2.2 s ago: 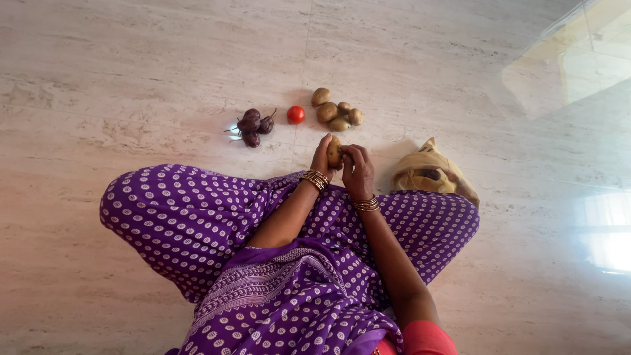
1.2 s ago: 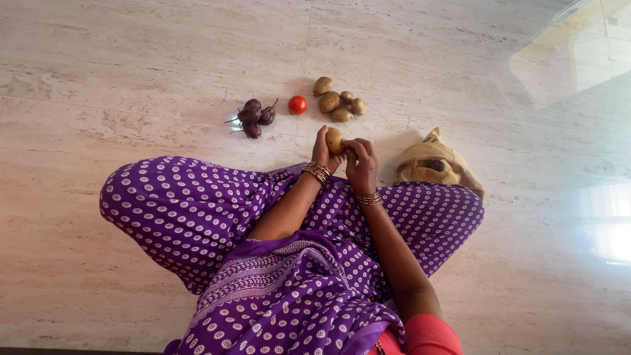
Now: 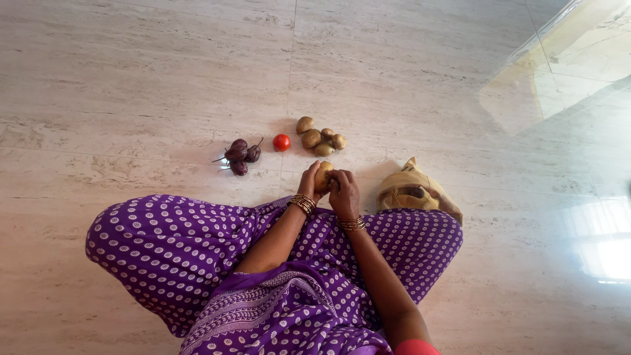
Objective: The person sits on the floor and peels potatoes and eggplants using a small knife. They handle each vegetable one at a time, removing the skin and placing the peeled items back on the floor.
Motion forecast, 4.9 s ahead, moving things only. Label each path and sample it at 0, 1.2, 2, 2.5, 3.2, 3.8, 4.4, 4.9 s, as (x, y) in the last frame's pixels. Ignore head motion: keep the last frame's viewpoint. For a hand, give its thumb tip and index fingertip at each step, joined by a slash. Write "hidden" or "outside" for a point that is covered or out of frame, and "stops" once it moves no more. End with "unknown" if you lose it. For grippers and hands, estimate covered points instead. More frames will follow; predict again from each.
left hand: (317, 160)/(328, 167) (321, 161)/(328, 162) (314, 153)/(319, 168) (302, 154)/(311, 168) (304, 158)/(314, 166) (305, 157)/(315, 166) (305, 156)/(318, 164) (305, 155)/(319, 162)
right hand: (334, 180)/(331, 172) (339, 173)/(338, 165) (340, 172)/(337, 167) (327, 180)/(322, 175) stops

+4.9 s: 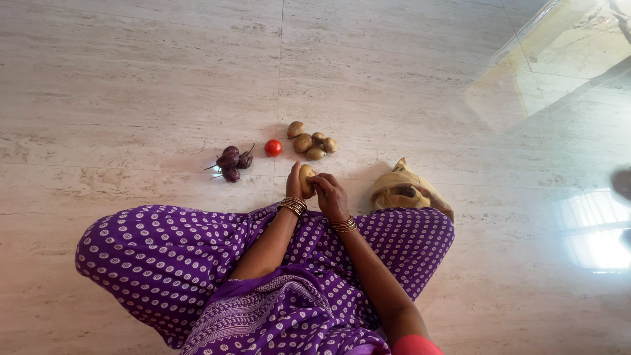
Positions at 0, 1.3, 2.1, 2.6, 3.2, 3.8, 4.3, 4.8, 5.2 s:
large oval potato: (308, 179) (308, 182) (311, 182) (314, 182) (312, 185) (317, 190) (312, 187) (306, 178) (303, 179)
left hand: (296, 160)/(310, 167) (297, 163)/(307, 166) (299, 164)/(310, 170) (306, 163)/(317, 173) (307, 163)/(318, 174) (315, 169)/(322, 183) (308, 166)/(317, 178) (299, 162)/(308, 174) (291, 161)/(305, 167)
right hand: (317, 183)/(311, 177) (320, 178)/(317, 172) (321, 176)/(318, 171) (327, 174)/(324, 169) (327, 175)/(324, 171) (331, 175)/(325, 172) (323, 177)/(320, 173) (313, 192)/(305, 183) (312, 187)/(308, 180)

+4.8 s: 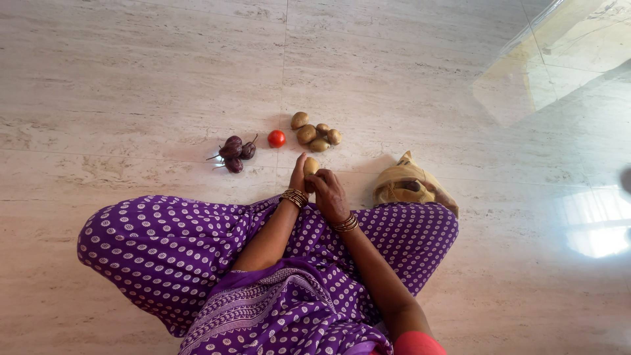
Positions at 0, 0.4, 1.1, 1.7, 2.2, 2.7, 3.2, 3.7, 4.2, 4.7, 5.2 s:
right hand: (317, 185)/(310, 175) (317, 179)/(313, 172) (322, 173)/(319, 166) (329, 169)/(325, 164) (328, 169)/(325, 165) (316, 186)/(311, 178) (323, 177)/(320, 171) stops

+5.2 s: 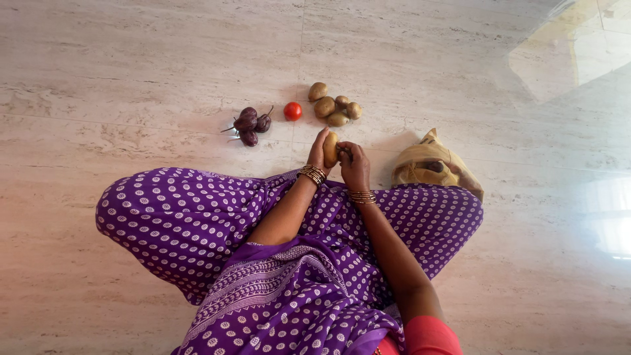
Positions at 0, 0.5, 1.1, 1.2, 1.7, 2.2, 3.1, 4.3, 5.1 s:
large oval potato: (331, 148) (339, 145) (344, 101) (344, 99) (344, 93) stops
small greenish knife: (341, 151) (352, 151) (357, 152) (356, 149) (357, 145) (357, 150) (358, 158) (367, 114) (359, 118)
left hand: (325, 128)/(333, 135) (340, 124)/(344, 131) (354, 104)/(344, 83) (355, 102)/(344, 80) (346, 80)/(341, 72) (427, 157)/(422, 162) (433, 175)/(430, 175) (346, 100)/(362, 103) (332, 109)/(351, 114)
right hand: (342, 152)/(340, 145) (349, 150)/(348, 144) (355, 152)/(354, 146) (355, 149)/(353, 144) (355, 145)/(352, 139) (354, 159)/(353, 158) (359, 159)/(356, 153) (368, 119)/(371, 108) (351, 127)/(350, 117)

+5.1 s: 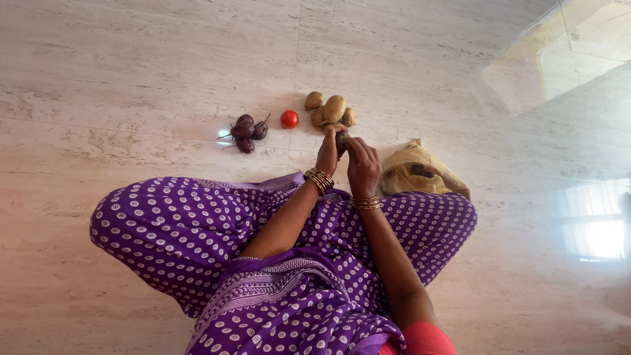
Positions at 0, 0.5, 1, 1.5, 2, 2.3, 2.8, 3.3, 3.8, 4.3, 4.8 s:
left hand: (328, 127)/(346, 132) (329, 127)/(348, 132) (333, 128)/(350, 134) (335, 131)/(346, 133) (332, 129)/(342, 135) (330, 130)/(340, 135) (332, 134)/(342, 139) (337, 134)/(343, 145) (329, 132)/(338, 143) stops
right hand: (349, 147)/(348, 137) (353, 146)/(354, 137) (356, 149)/(355, 142) (347, 156)/(344, 147) (351, 152)/(350, 145) (347, 154)/(344, 148) (352, 153)/(349, 146) (353, 152)/(351, 146) (347, 156)/(343, 147) (343, 158)/(339, 151) (341, 160)/(336, 151)

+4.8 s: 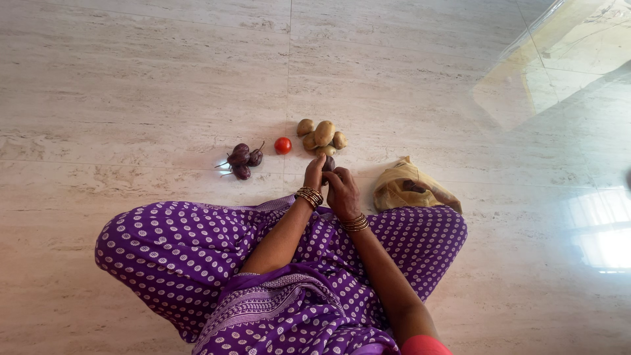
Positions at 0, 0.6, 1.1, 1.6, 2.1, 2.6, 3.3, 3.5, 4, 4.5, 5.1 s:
right hand: (332, 181)/(326, 172) (333, 181)/(327, 172) (339, 173)/(335, 167) (339, 173)/(337, 167) (336, 173)/(333, 167) (339, 172)/(336, 166) (337, 175)/(334, 168) (335, 177)/(331, 170) (332, 178)/(328, 172) (346, 170)/(345, 163) (346, 171)/(343, 163)

